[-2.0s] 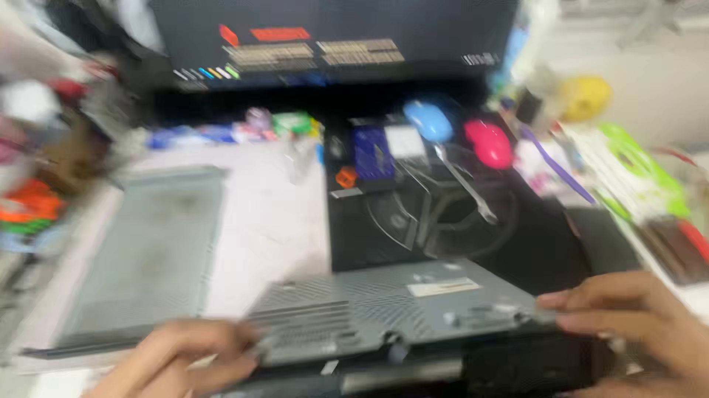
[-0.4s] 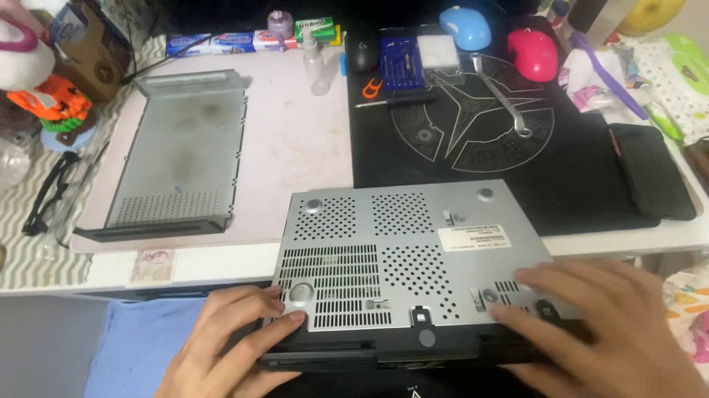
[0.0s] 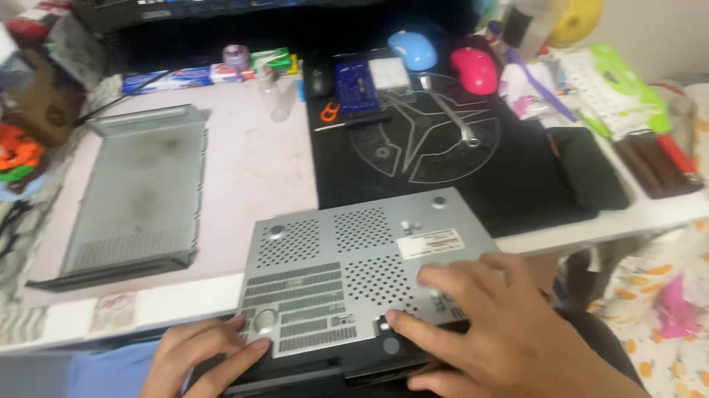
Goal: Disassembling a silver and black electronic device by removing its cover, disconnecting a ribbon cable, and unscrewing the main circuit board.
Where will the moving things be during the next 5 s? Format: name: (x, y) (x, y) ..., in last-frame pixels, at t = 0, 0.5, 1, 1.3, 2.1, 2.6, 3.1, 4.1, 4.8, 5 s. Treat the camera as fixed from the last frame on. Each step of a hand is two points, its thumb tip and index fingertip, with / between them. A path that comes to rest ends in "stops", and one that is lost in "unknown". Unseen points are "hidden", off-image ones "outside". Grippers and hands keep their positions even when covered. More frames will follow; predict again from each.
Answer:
silver and black electronic device: (366, 290) (379, 284) (355, 167) (339, 135) (361, 187) (359, 192) (354, 178) (353, 184) (374, 186) (389, 205)
white ribbon cable: hidden hidden hidden (333, 85) (333, 85) (333, 85) (333, 85) (333, 85) (320, 111) (320, 120)
left hand: (256, 383)/(266, 337) (248, 347)/(267, 329) (231, 163)/(234, 137) (177, 66)/(191, 39) (214, 128)/(253, 118) (206, 142)/(241, 122) (210, 131)/(243, 113) (318, 138)/(317, 137) (359, 151)/(358, 148) (364, 142)/(363, 126)
right hand: (419, 379)/(402, 316) (504, 349)/(508, 287) (493, 128)/(473, 85) (482, 41)/(454, 5) (433, 90)/(416, 83) (423, 115)/(425, 98) (418, 100)/(417, 85) (372, 115)/(375, 114) (347, 102)/(347, 103) (213, 142)/(215, 146)

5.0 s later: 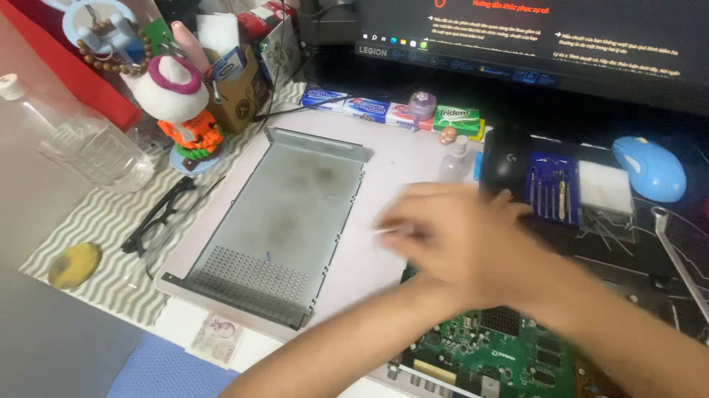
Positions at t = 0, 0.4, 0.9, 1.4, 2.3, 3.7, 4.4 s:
silver and black electronic device: (537, 337) (525, 304) (491, 283) (489, 289) (487, 288) (518, 325) (518, 325)
gray vented metal cover: (282, 224) (282, 224) (282, 224) (282, 224) (282, 224) (286, 224) (296, 220)
white ribbon cable: (554, 263) (535, 264) (543, 264) (543, 268) hidden hidden hidden
left hand: (537, 252)/(541, 230) (540, 280)/(537, 276) (540, 269)/(549, 267) (553, 283)/(547, 258) (558, 274)/(552, 273) (217, 309)/(229, 299) (258, 264)/(266, 270)
right hand: (396, 216)/(392, 215) (273, 261)/(278, 250) (270, 259)/(272, 256) (267, 262)/(271, 259) (273, 253)/(278, 252) (283, 240)/(292, 236) (329, 248)/(322, 254)

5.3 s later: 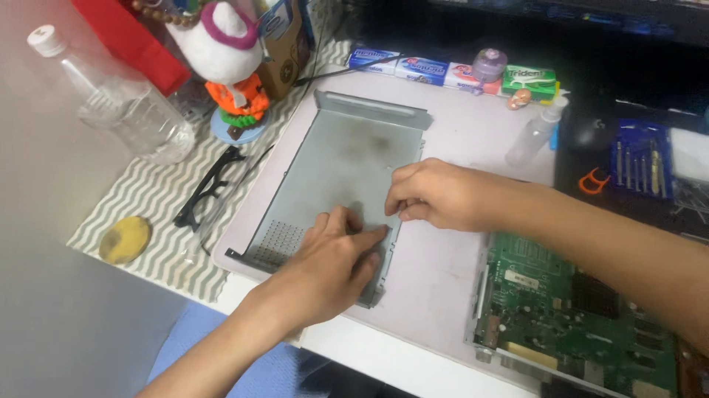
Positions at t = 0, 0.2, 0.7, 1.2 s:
gray vented metal cover: (341, 193) (341, 196) (328, 194) (313, 171)
left hand: (367, 260)/(376, 240) (378, 243)/(384, 232) (382, 233)/(372, 237) (353, 229)/(341, 223)
right hand: (402, 214)/(389, 213) (417, 227)/(412, 221) outside outside

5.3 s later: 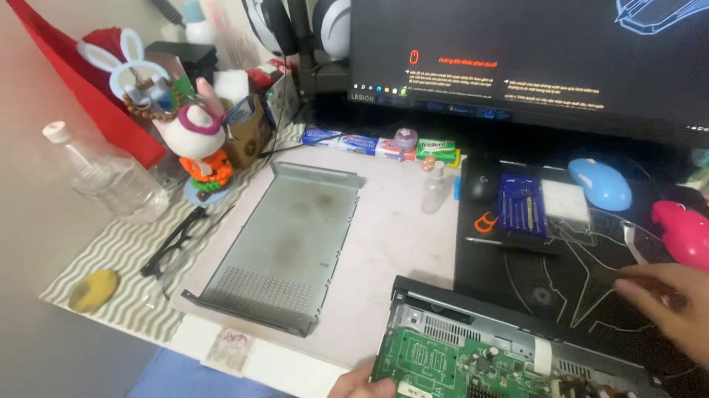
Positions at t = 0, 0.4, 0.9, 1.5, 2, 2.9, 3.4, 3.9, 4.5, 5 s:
silver and black electronic device: hidden (506, 361) (515, 346) (489, 321) (509, 319) (506, 330) outside outside (503, 305) (421, 290)
right hand: (619, 288)/(618, 274) (576, 297)/(563, 295) (638, 286)/(613, 267) (644, 280)/(617, 261) (630, 303)/(632, 272) (618, 325)/(628, 294) unknown

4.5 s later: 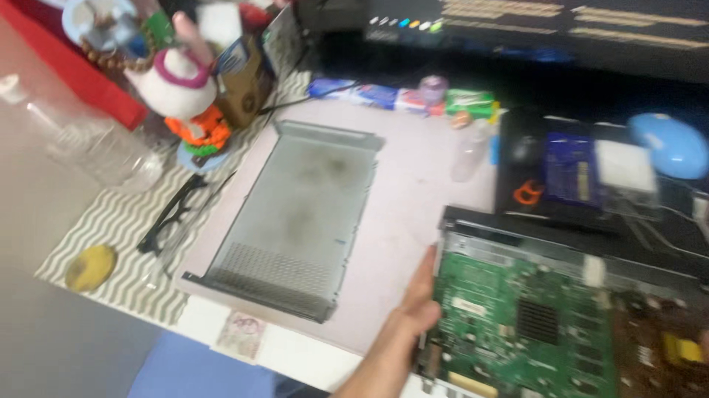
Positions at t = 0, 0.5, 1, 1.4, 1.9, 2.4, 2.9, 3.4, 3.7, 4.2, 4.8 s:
silver and black electronic device: (571, 321) (574, 339) stops
gray vented metal cover: (297, 221) (297, 221) (303, 214) (291, 204) (288, 197) (287, 192) (293, 194) (297, 200) (298, 203) (302, 213) (293, 210)
small blue plastic strip: (340, 240) (340, 240) (340, 238) (339, 236) (339, 233) (342, 258) hidden hidden hidden hidden hidden
left hand: (432, 297)/(433, 248) (260, 303)/(243, 257) (199, 276)/(197, 275) (185, 274)/(188, 270) (168, 275)/(211, 251) (208, 226)/(255, 213) (183, 273)/(223, 274) (169, 274)/(193, 267) (181, 272)/(201, 270) (198, 275)/(206, 271) outside

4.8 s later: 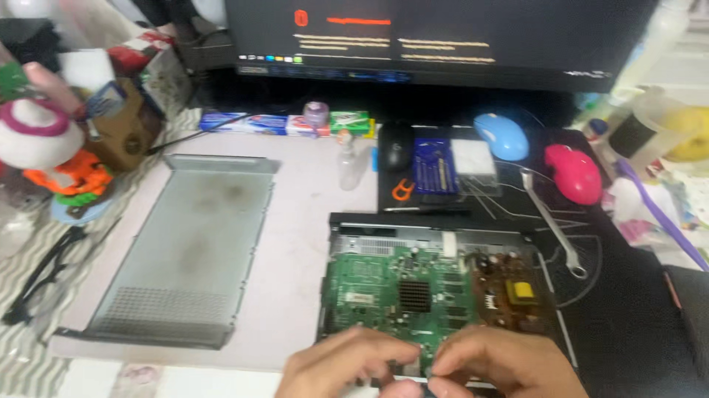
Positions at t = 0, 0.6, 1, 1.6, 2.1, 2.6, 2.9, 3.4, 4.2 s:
small blue plastic strip: hidden (487, 388) (452, 343) (409, 288) (438, 254) (450, 258) (454, 262) (455, 250) (449, 259)
left hand: (415, 383)/(419, 357) (511, 378)/(511, 383) (410, 292)/(414, 303) (408, 279)/(418, 273) (444, 254)/(441, 238) (454, 259)/(458, 254) (459, 263)/(459, 256) (452, 252)/(450, 244) (452, 252)/(439, 246)
right hand: (437, 387)/(435, 372) outside/(502, 387) (508, 277)/(500, 271) (489, 232)/(481, 224) (472, 238)/(473, 229) (478, 258)/(474, 257) (478, 259)/(478, 264) (468, 255)/(465, 255) (461, 257)/(463, 256)

